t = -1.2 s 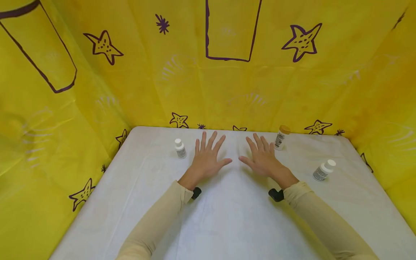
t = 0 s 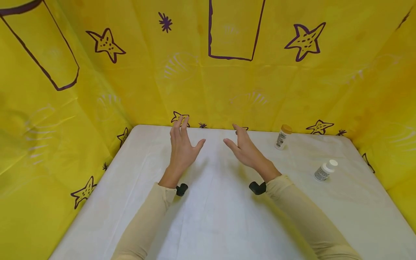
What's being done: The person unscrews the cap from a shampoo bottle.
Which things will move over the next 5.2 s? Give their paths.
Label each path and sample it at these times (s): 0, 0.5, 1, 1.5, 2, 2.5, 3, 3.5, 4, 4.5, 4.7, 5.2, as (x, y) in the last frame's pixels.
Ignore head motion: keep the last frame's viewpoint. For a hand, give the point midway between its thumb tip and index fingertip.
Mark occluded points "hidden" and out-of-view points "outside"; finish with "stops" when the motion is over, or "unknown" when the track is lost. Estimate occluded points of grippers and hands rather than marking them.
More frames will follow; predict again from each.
small white bottle: (181, 147) (181, 147) (181, 147) (179, 147) (179, 147) (182, 148) (187, 146) (196, 147) (208, 145) (219, 144) (225, 145) (236, 143)
small white screw cap: (180, 140) (180, 140) (180, 140) (180, 140) (179, 139) (184, 140) (190, 140) (200, 140) (212, 137) (226, 137) (232, 138) (245, 138)
left hand: (194, 129) (181, 131) (176, 138) (179, 146) (182, 148) (185, 147) (188, 148) (198, 150) (209, 147) (222, 148) (227, 148) (238, 147)
right hand: (226, 131) (214, 128) (197, 131) (186, 136) (180, 139) (181, 142) (187, 142) (197, 142) (210, 137) (222, 139) (227, 140) (240, 139)

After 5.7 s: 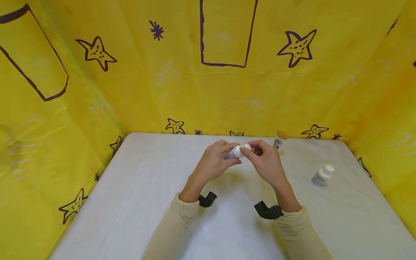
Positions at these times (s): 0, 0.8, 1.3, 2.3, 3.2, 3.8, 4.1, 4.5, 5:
small white bottle: (235, 153) (237, 156) (236, 160) (235, 160) (235, 159) (236, 162) stops
left hand: (239, 155) (240, 160) (239, 162) (241, 164) (239, 162) (240, 165) stops

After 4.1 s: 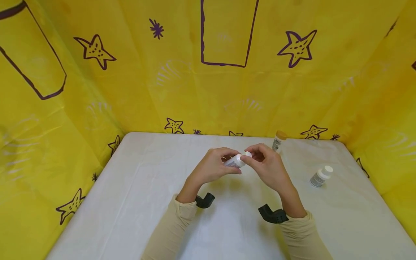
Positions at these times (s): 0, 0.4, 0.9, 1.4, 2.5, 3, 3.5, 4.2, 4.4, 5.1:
small white bottle: (236, 161) (236, 160) (236, 162) (236, 162) (237, 163) (236, 161) (237, 162) (233, 157) (226, 151) (176, 132)
small white screw cap: (248, 155) (248, 154) (248, 155) (248, 156) (250, 158) (248, 156) (250, 157) (254, 151) (251, 152) (204, 147)
left hand: (239, 165) (241, 164) (240, 166) (241, 166) (241, 168) (240, 166) (241, 167) (237, 161) (230, 152) (176, 131)
right hand: (243, 157) (243, 154) (245, 155) (244, 157) (244, 159) (242, 156) (244, 160) (249, 151) (246, 151) (200, 146)

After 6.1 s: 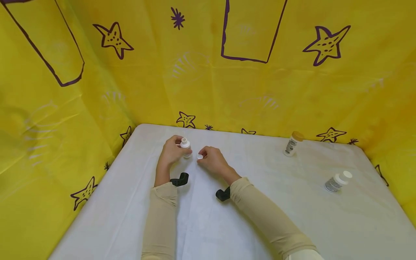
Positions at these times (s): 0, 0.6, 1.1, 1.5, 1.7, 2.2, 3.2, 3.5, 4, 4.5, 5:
left hand: (184, 146) (184, 150) (184, 146) (188, 135) (197, 130) (228, 129) (272, 136) (283, 138) (292, 140) (295, 143) (292, 147)
right hand: (196, 159) (195, 161) (195, 159) (210, 151) (222, 148) (248, 135) (295, 129) (298, 130) (298, 131) (295, 136) (293, 136)

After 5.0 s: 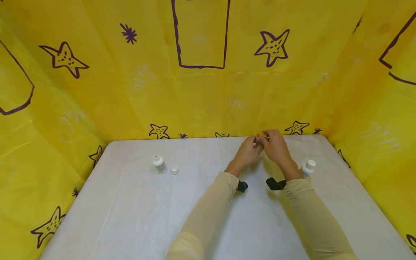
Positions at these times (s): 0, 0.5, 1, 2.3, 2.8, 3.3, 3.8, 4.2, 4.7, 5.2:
white bottle with orange cap: (259, 142) (249, 142) (241, 144) (220, 153) (222, 155) (223, 156) (224, 158) (224, 159) (222, 160) (221, 157)
left hand: (261, 145) (253, 144) (243, 146) (223, 159) (222, 164) (221, 166) (222, 169) (221, 169) (227, 166) (224, 166)
right hand: (259, 134) (250, 133) (241, 136) (222, 148) (224, 149) (225, 151) (226, 155) (224, 156) stops

